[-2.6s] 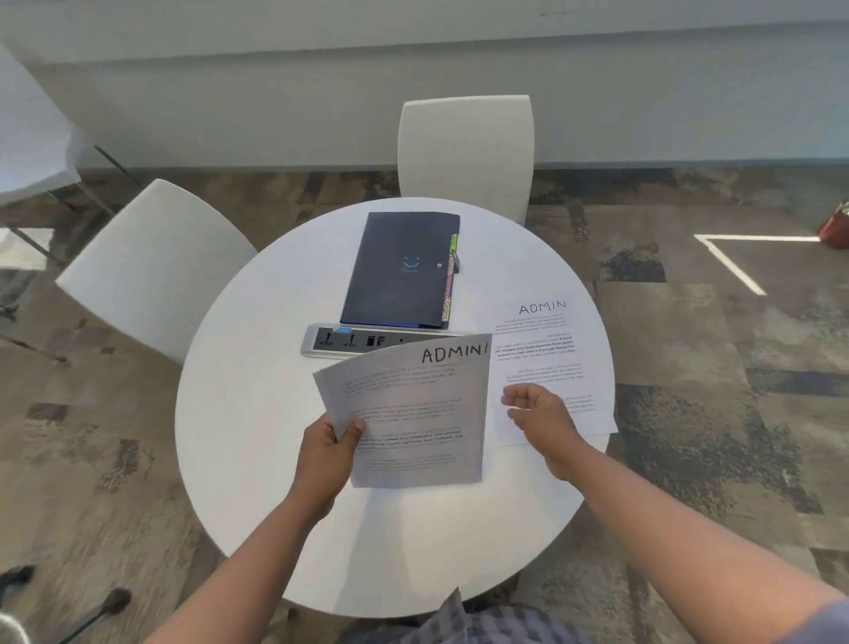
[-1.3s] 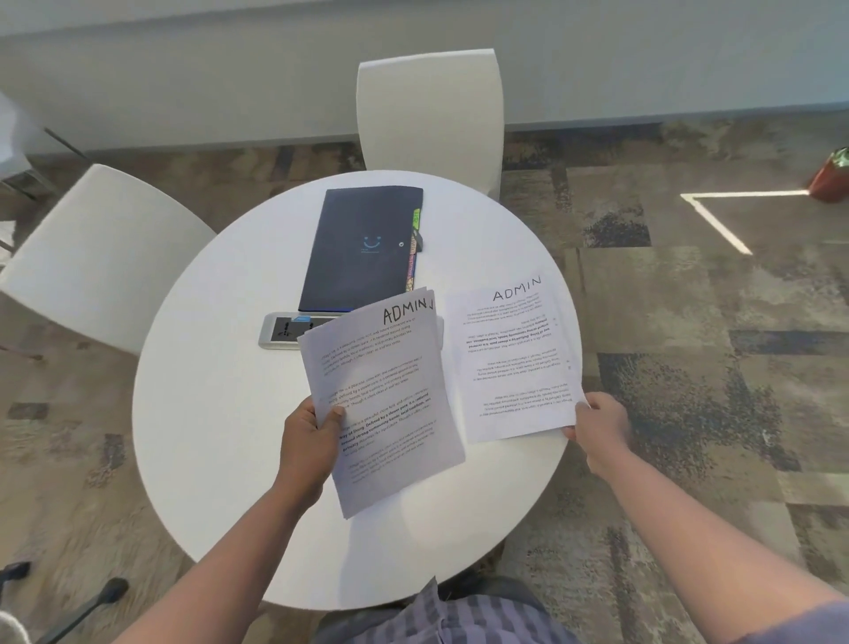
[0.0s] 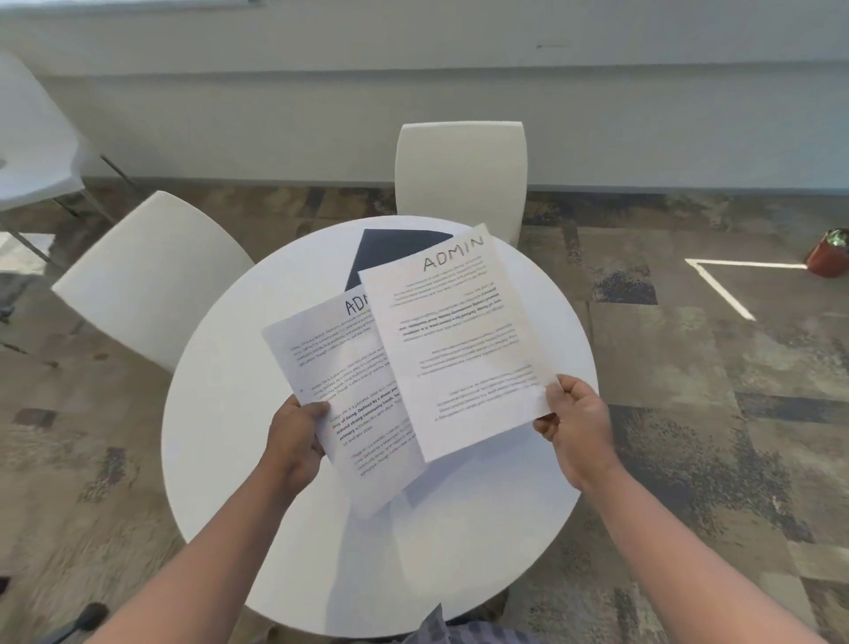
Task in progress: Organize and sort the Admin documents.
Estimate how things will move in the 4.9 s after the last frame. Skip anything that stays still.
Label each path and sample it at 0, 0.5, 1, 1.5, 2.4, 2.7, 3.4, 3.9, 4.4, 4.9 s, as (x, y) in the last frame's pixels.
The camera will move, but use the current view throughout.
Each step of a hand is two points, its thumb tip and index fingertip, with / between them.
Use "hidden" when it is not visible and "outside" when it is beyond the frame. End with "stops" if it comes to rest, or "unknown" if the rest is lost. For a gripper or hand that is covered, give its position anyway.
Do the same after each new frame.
stack of ADMIN papers: (348, 396) (267, 366) (293, 372) (271, 419) (330, 455) (331, 457) (341, 459) (344, 466) (325, 437) (336, 451)
single ADMIN sheet: (458, 340) (352, 374) (272, 367) hidden hidden hidden hidden hidden hidden hidden
left hand: (328, 414)/(334, 388) (291, 412)/(305, 389) (240, 381)/(253, 367) (226, 388)/(234, 388) (250, 457)/(260, 448) (248, 459)/(256, 457) (259, 478)/(271, 464) (262, 452)/(270, 455) (259, 396)/(224, 343) (286, 453)/(295, 441)
right hand: (546, 388)/(535, 385) (420, 411)/(429, 390) (339, 404)/(330, 389) (335, 418)/(322, 424) (390, 488)/(385, 474) (399, 488)/(385, 473) (408, 489)/(394, 470) (414, 478)/(421, 445) (385, 437)/(359, 428) (389, 470)/(373, 461)

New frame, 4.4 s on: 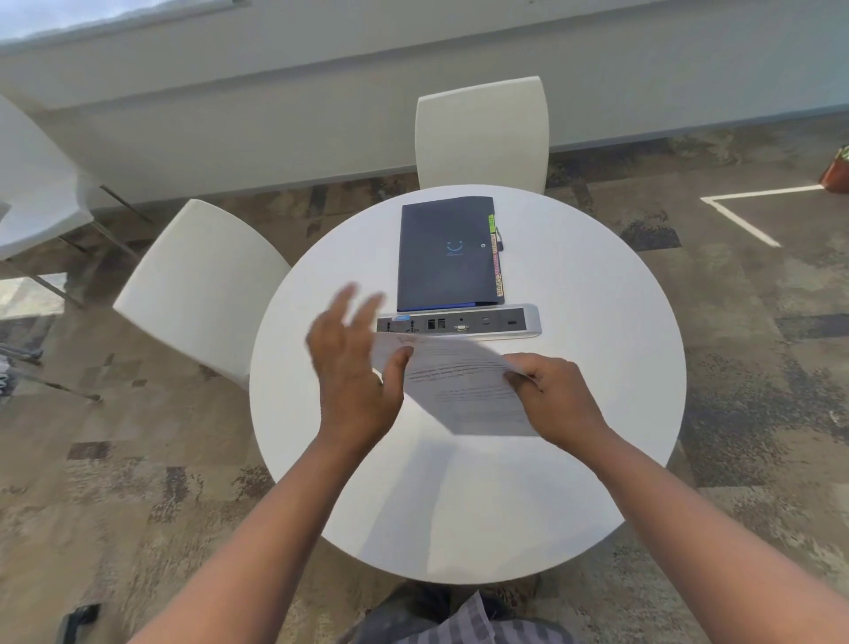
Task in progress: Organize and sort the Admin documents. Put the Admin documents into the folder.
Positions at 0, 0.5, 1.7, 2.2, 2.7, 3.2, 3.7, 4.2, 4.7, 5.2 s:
stack of ADMIN papers: (458, 385) (462, 401) (545, 313) (565, 287) (563, 290) (569, 286) (535, 259) (497, 320) (493, 344) (483, 350)
black expanding folder with smiley: (448, 252) (448, 252) (448, 252) (448, 252) (452, 246) (461, 230) (418, 244) (398, 349) (397, 367) (387, 369)
left hand: (395, 351)/(356, 304) (413, 411)/(422, 397) (467, 322)/(469, 318) (491, 281)/(470, 267) (498, 285)/(472, 266) (461, 243)/(461, 238) (386, 246)/(393, 226) (372, 381)/(371, 357) (369, 398)/(370, 382) (353, 392)/(363, 336)
right hand: (517, 376)/(491, 371) (516, 412)/(502, 404) (583, 320)/(576, 310) (595, 289)/(589, 285) (594, 290)/(586, 286) (596, 291)/(592, 284) (571, 266)/(566, 257) (537, 327)/(526, 319) (541, 349)/(523, 342) (540, 345)/(520, 341)

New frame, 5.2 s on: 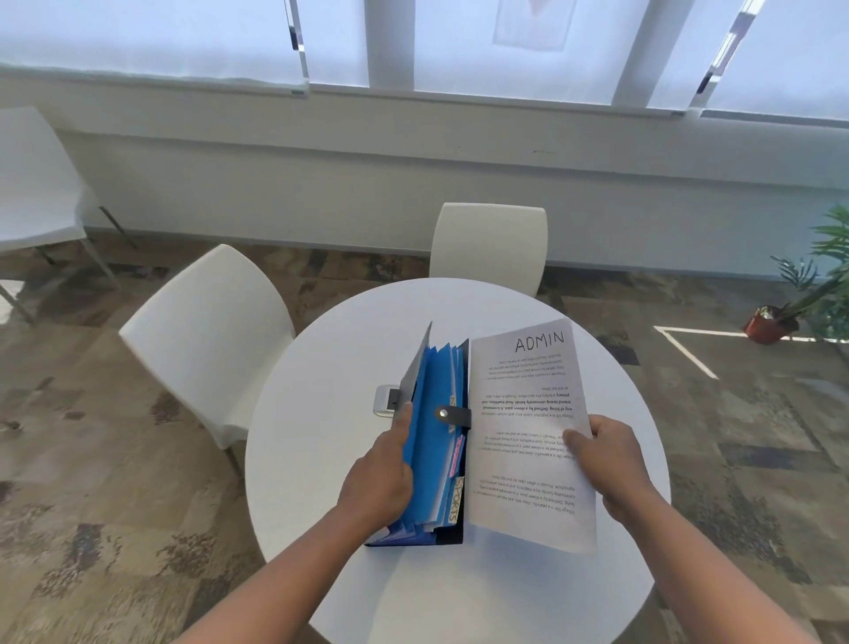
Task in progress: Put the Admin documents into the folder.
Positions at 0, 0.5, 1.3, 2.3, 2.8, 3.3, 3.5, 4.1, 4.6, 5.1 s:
stack of ADMIN papers: (528, 436) (544, 378) (466, 421) (427, 445) (426, 444) (433, 457) (433, 457) hidden hidden hidden
black expanding folder with smiley: (427, 441) (429, 447) (417, 443) (424, 452) (422, 451) (413, 464) (416, 466) (444, 470) (477, 452) (495, 442)
left hand: (395, 459)/(410, 405) (411, 460)/(422, 426) (412, 463)/(418, 425) (411, 461)/(416, 424) (409, 462)/(413, 426) (412, 478)/(421, 439) (418, 484)/(427, 444) (442, 478)/(422, 441) (440, 449)/(434, 447) (463, 454)/(451, 437)
right hand: (576, 438)/(559, 432) (600, 371)/(582, 365) (514, 408)/(507, 415) (446, 435)/(447, 439) (442, 426)/(451, 417) (474, 446)/(487, 431) (460, 457)/(450, 466) (484, 443)/(462, 446) (565, 435)/(539, 427) (587, 443)/(578, 441)

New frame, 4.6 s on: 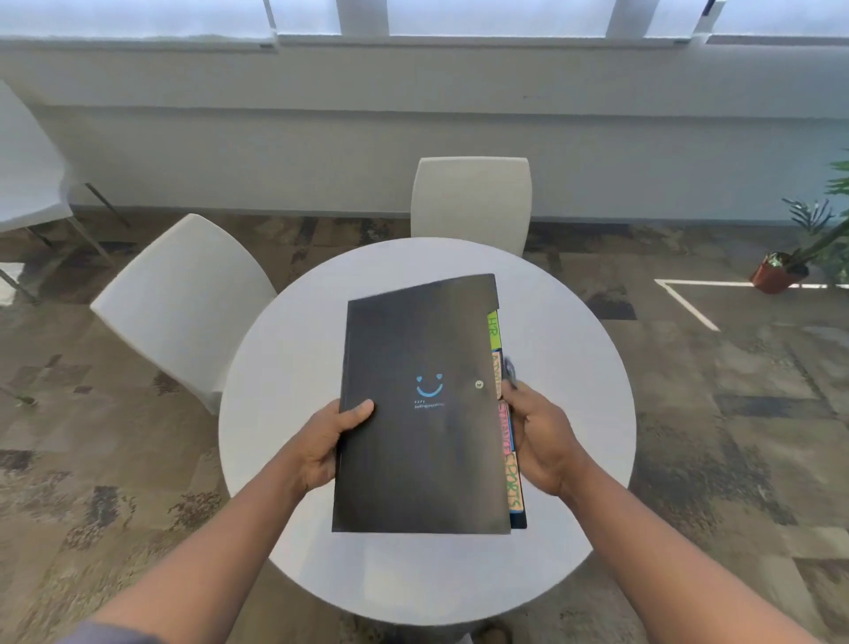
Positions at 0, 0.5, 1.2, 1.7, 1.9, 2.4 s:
black expanding folder with smiley: (427, 409) (452, 403) (458, 413) (431, 442) (424, 456) (412, 461)
left hand: (381, 407)/(384, 405) (400, 411)/(393, 395) (407, 422)/(397, 407) (362, 450)/(373, 418) (354, 465)/(370, 435) (351, 465)/(369, 443)
right hand: (501, 388)/(477, 382) (524, 396)/(517, 394) (518, 405)/(519, 397) (480, 431)/(482, 408) (470, 449)/(469, 434) (452, 450)/(454, 448)

